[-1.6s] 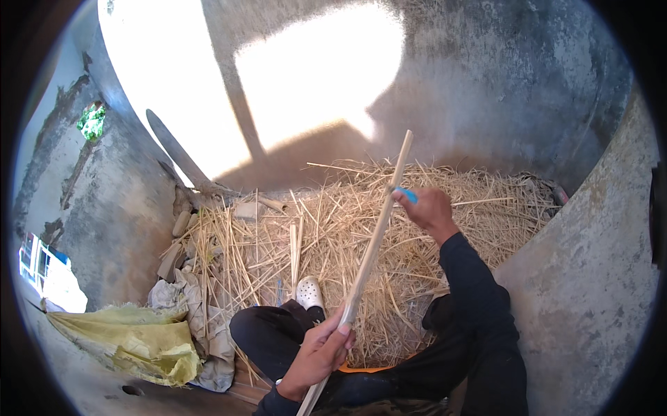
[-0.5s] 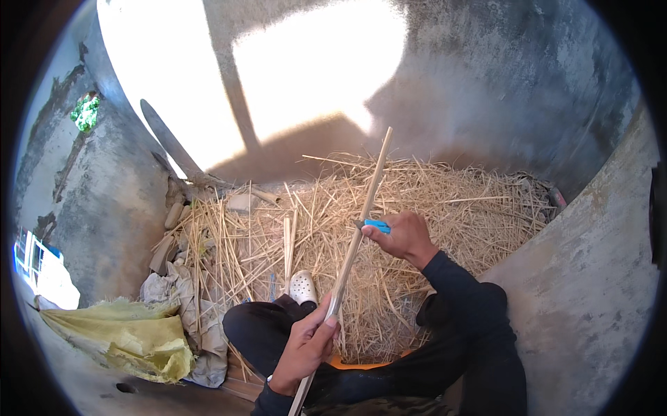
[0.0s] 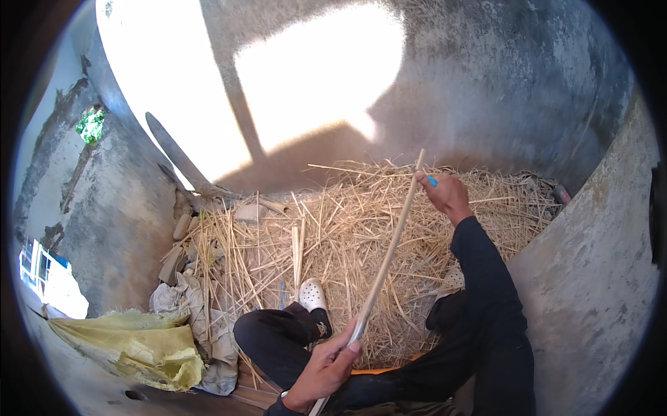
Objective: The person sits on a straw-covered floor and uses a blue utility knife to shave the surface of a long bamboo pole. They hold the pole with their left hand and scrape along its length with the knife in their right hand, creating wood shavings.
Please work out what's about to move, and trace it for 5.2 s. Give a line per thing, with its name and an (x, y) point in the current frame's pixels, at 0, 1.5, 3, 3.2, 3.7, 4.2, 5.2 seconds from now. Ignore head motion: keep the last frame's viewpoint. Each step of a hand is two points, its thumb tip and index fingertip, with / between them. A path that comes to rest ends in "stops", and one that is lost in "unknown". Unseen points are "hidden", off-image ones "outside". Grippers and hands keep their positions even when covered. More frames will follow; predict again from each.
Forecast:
long bamboo strip: (377, 285) (365, 273) (353, 269) (356, 272) (361, 280) (370, 278) (362, 267)
blue utility knife: (431, 181) (389, 242) (389, 242) (382, 249) (395, 230) (415, 197) (390, 245)
left hand: (359, 343)/(360, 315) (351, 326)/(354, 299) (340, 291)/(353, 293) (353, 297)/(366, 294) (352, 306)/(367, 303) (358, 310)/(374, 307) (344, 292)/(369, 298)
right hand: (417, 177)/(436, 199) (373, 256)/(403, 249) (380, 243)/(403, 246) (372, 252)/(398, 253) (379, 240)/(404, 243) (400, 203)/(422, 205) (374, 259)/(402, 257)

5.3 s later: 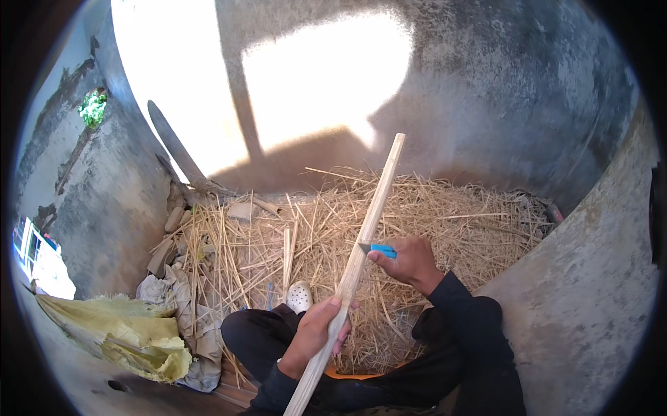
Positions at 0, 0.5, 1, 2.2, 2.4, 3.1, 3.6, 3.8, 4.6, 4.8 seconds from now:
long bamboo strip: (350, 277) (367, 281) (353, 273) (352, 271) (347, 274) (377, 282) (348, 271) (350, 274) (371, 285) (381, 286)
blue utility knife: (381, 250) (418, 211) (382, 251) (378, 265) (379, 253) (445, 175) (396, 228) (379, 252) (428, 193) (447, 180)
left hand: (334, 299)/(358, 306) (345, 311)/(361, 320) (341, 303)/(358, 309) (339, 303)/(353, 307) (340, 304)/(352, 309) (356, 331)/(364, 337) (341, 298)/(355, 300) (344, 303)/(354, 308) (357, 325)/(365, 328) (362, 332)/(364, 342)
right hand: (365, 263)/(393, 265) (393, 222)/(414, 238) (371, 259)/(402, 250) (368, 270)/(395, 267) (365, 262)/(395, 259) (435, 170)/(450, 189) (390, 226)/(413, 242) (366, 262)/(393, 261) (415, 192)/(433, 207) (434, 179)/(450, 196)

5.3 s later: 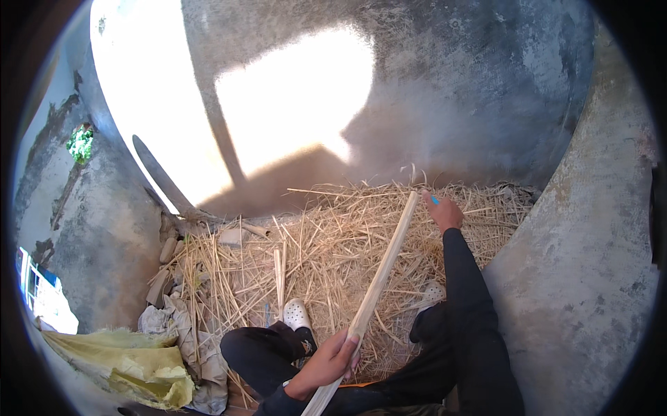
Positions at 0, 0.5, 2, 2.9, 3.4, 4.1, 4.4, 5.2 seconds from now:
long bamboo strip: (369, 302) (340, 281) (359, 306) (344, 291) (334, 291) (334, 296) (327, 299) (333, 301)
blue utility knife: (435, 200) (400, 216) (417, 192) (374, 245) (356, 274) (352, 282) (344, 299) (360, 256)
left hand: (358, 342)/(364, 351) (329, 312)/(344, 311) (347, 349)/(356, 352) (333, 324)/(339, 309) (334, 323)/(332, 305) (331, 339)/(324, 318) (325, 338)/(320, 318) (329, 352)/(322, 332)
right hand: (433, 195)/(447, 210) (381, 212)/(398, 233) (402, 188)/(420, 205) (356, 263)/(385, 265) (351, 268)/(377, 262) (341, 286)/(372, 285) (332, 308)/(361, 297) (356, 249)/(383, 258)

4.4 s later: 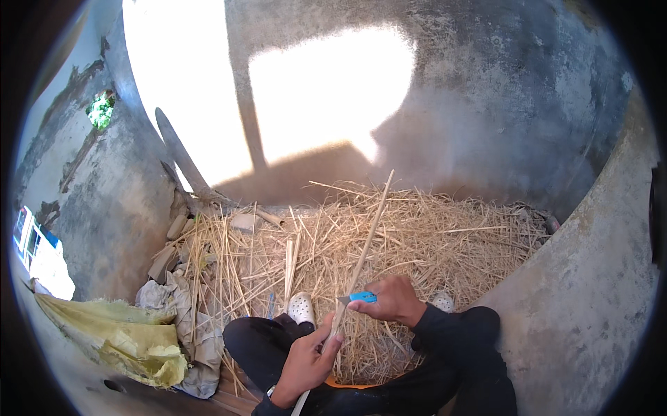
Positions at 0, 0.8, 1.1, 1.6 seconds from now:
long bamboo strip: (346, 295) (352, 298) (378, 303) (343, 280)
blue utility knife: (362, 297) (382, 256) (446, 199) (368, 272)
left hand: (341, 334)/(337, 314) (342, 349)/(336, 328) (356, 360)/(353, 336) (328, 302)/(345, 301)
right hand: (350, 305)/(378, 297) (380, 249)/(403, 261) (434, 191)/(445, 215) (358, 277)/(387, 276)

